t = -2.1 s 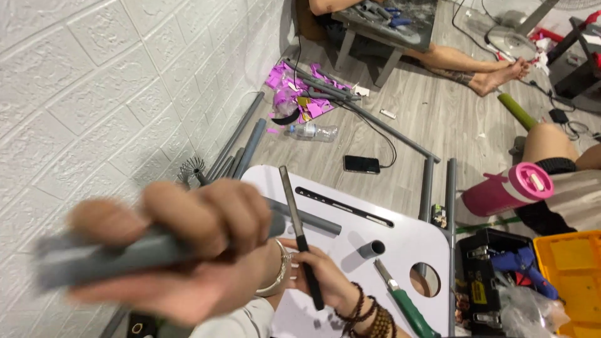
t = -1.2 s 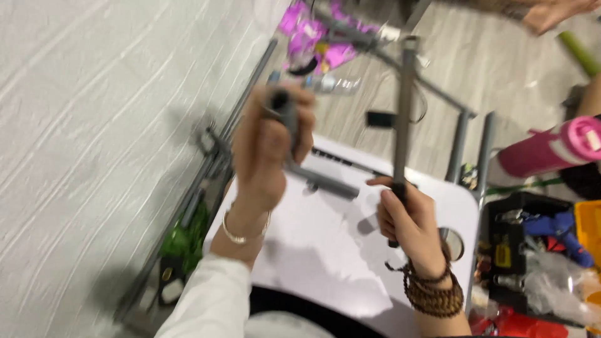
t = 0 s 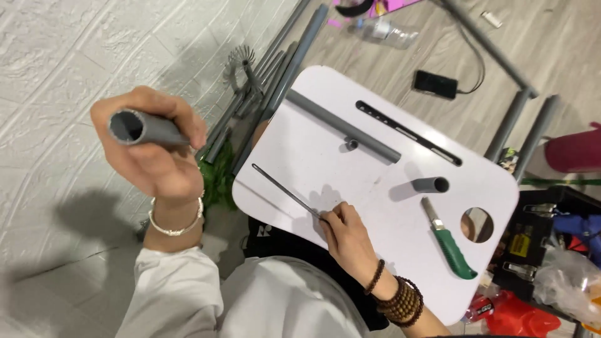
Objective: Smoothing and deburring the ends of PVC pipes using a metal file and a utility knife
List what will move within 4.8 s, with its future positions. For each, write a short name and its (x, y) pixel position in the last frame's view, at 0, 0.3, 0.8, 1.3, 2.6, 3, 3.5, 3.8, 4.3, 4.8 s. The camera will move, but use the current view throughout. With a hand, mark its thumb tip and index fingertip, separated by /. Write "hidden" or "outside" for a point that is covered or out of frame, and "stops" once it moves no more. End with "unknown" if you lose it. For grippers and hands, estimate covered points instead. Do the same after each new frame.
short grey PVC pipe: (150, 131) (139, 134) (144, 137) (140, 137) (188, 142) (197, 144) (200, 145) (200, 147) (224, 146) (216, 150)
flat metal file with black handle: (302, 204) (343, 208) (306, 228) (308, 184) (336, 207) (326, 215) (334, 176) (365, 206) (394, 258) (392, 223)
left hand: (140, 143)/(160, 108) (129, 136)/(144, 119) (136, 137)/(150, 127) (132, 134)/(147, 129) (186, 139)/(200, 135) (196, 141)/(209, 138) (200, 143)/(212, 141) (201, 144)/(213, 142) (226, 144)/(236, 143) (215, 146)/(227, 146)
right hand: (323, 223)/(322, 218) (369, 240)/(371, 229) (323, 231)/(316, 226) (325, 193)/(318, 189) (325, 208)/(326, 212) (323, 216)/(318, 217) (321, 175)/(318, 175) (367, 201)/(361, 204) (383, 255)/(375, 255) (387, 222)/(379, 219)

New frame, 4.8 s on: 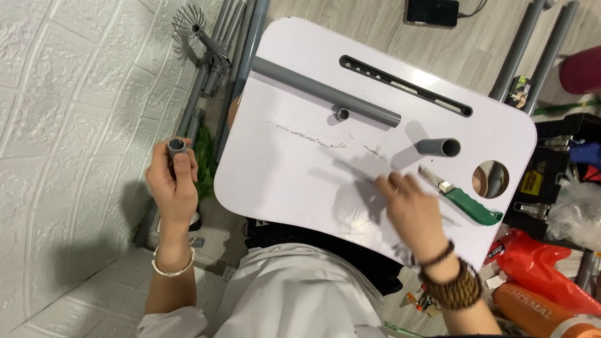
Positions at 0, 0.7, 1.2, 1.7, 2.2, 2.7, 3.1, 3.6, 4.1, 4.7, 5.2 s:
short grey PVC pipe: (177, 154) (178, 154) (180, 155) (272, 131) (515, 104) (501, 70) (498, 79) (491, 106) (497, 108) (473, 113) (472, 101)
flat metal file with black handle: (396, 192) (375, 166) (326, 148) (451, 194) outside (521, 51) (518, 61) (493, 56) (478, 65) (459, 103) (466, 93)
green-handled utility knife: (457, 196) (563, 291) stops
left hand: (174, 150)/(190, 145) (175, 152)/(190, 146) (177, 152)/(194, 145) (268, 145)/(290, 120) (509, 122)/(539, 87) (500, 78)/(511, 73) (504, 88)/(503, 76) (517, 61)/(568, 66) (523, 81)/(562, 81) (508, 129)/(516, 105) (506, 121)/(516, 90)
right hand: (390, 192)/(381, 189) (365, 158)/(363, 159) (318, 145)/(317, 143) (475, 202)/(458, 193) (554, 207)/outside (498, 176)/(485, 148) (486, 177)/(481, 148) (447, 165)/(473, 141) (449, 165)/(472, 144) (430, 164)/(444, 138) (431, 161)/(437, 129)

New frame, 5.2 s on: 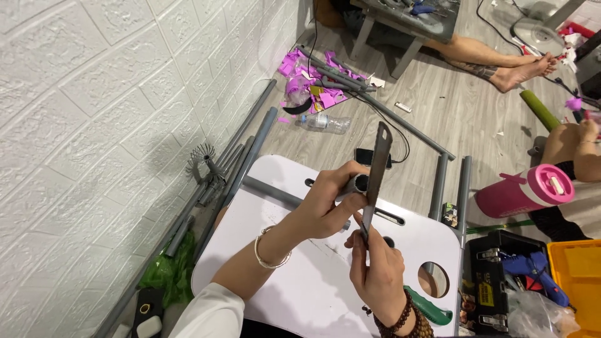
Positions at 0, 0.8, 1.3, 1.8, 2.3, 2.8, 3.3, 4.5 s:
short grey PVC pipe: (354, 189) (355, 175) (354, 174) (359, 171) (363, 176) (362, 177) (362, 176) (344, 201)
flat metal file with black handle: (372, 195) (380, 176) (381, 174) (384, 173) (389, 176) (382, 179) (380, 178) (363, 218)
left hand: (366, 195)/(375, 185) (371, 175)/(366, 169) (372, 177)/(360, 161) (368, 173)/(367, 163) (375, 178)/(371, 172) (364, 175)/(362, 184) (366, 176)/(360, 186) (333, 201)/(358, 191)
right hand: (362, 240)/(360, 217) (366, 239)/(373, 202) (370, 233)/(368, 199) (377, 234)/(371, 214) (380, 233)/(371, 217) (372, 233)/(362, 223) (370, 232)/(357, 226) (375, 249)/(375, 236)

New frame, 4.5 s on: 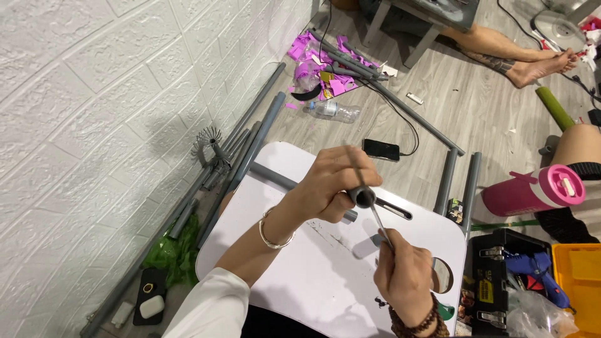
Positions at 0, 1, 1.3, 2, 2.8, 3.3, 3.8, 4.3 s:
short grey PVC pipe: (361, 195) (364, 202) (365, 200) (359, 209) stops
flat metal file with black handle: (374, 212) (375, 215) (374, 214) (363, 227) (362, 220) (365, 212) stops
left hand: (350, 195)/(375, 185) (375, 223)/(373, 192) (380, 221)/(374, 190) (369, 208)/(370, 195) (367, 230)/(366, 198) (370, 226)/(369, 193) (372, 229)/(369, 192) (365, 228)/(367, 197)
right hand: (385, 244)/(386, 231) (402, 246)/(398, 232) (402, 244)/(397, 232) (400, 246)/(398, 233) (390, 252)/(392, 238) (391, 252)/(394, 234) (393, 257)/(393, 240) (384, 255)/(388, 238)

